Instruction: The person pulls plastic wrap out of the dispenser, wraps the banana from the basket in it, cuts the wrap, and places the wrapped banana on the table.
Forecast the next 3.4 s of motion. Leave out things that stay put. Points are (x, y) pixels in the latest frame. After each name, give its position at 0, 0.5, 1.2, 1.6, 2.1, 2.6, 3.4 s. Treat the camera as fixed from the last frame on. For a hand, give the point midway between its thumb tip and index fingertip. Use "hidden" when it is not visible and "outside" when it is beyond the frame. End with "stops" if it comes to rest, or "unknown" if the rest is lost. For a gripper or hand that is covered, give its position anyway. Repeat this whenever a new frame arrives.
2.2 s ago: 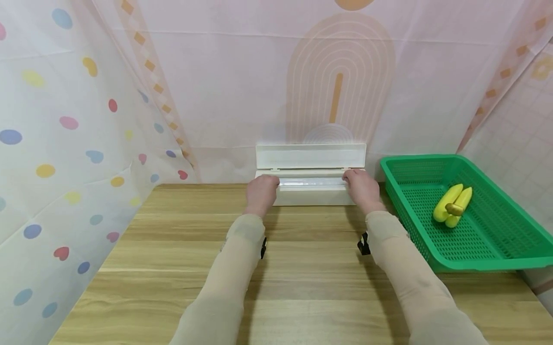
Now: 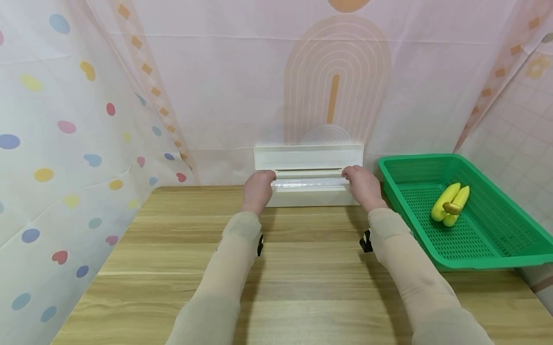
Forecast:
left hand: (257, 181) (257, 180) (256, 176) (255, 174) (255, 172) (254, 171) (254, 167)
right hand: (333, 178) (333, 174) (333, 171) (334, 169) (335, 167) (334, 165) (336, 161)

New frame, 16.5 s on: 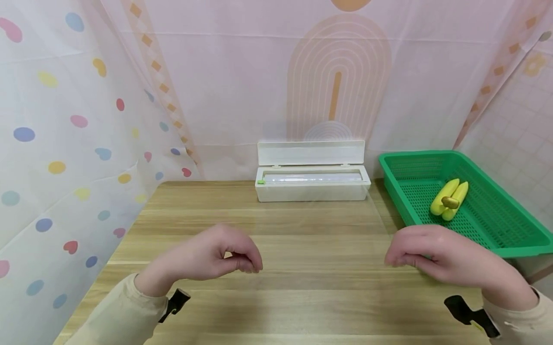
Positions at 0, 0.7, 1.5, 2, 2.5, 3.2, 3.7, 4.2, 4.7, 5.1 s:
clear plastic wrap: (320, 230) (319, 241) (318, 251) stops
left hand: (243, 268) (248, 287) (253, 302) (255, 307) (259, 311) (253, 305) (259, 288) stops
right hand: (380, 263) (371, 289) (359, 303) (354, 307) (351, 312) stops

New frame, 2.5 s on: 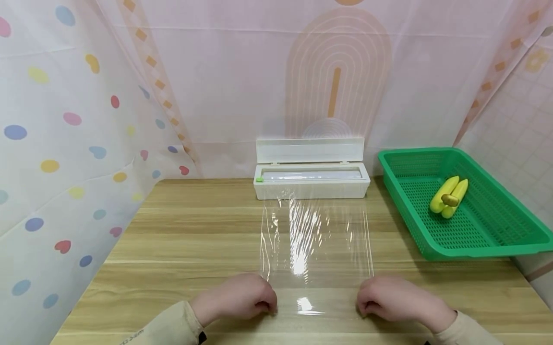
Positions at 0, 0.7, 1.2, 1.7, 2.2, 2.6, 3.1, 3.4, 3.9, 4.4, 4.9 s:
left hand: (258, 311) (252, 304) (258, 287) stops
right hand: (350, 311) (351, 311) (350, 313) (351, 313) (350, 311) (351, 310) (357, 295) (363, 278) (370, 260) (375, 252) (389, 238)

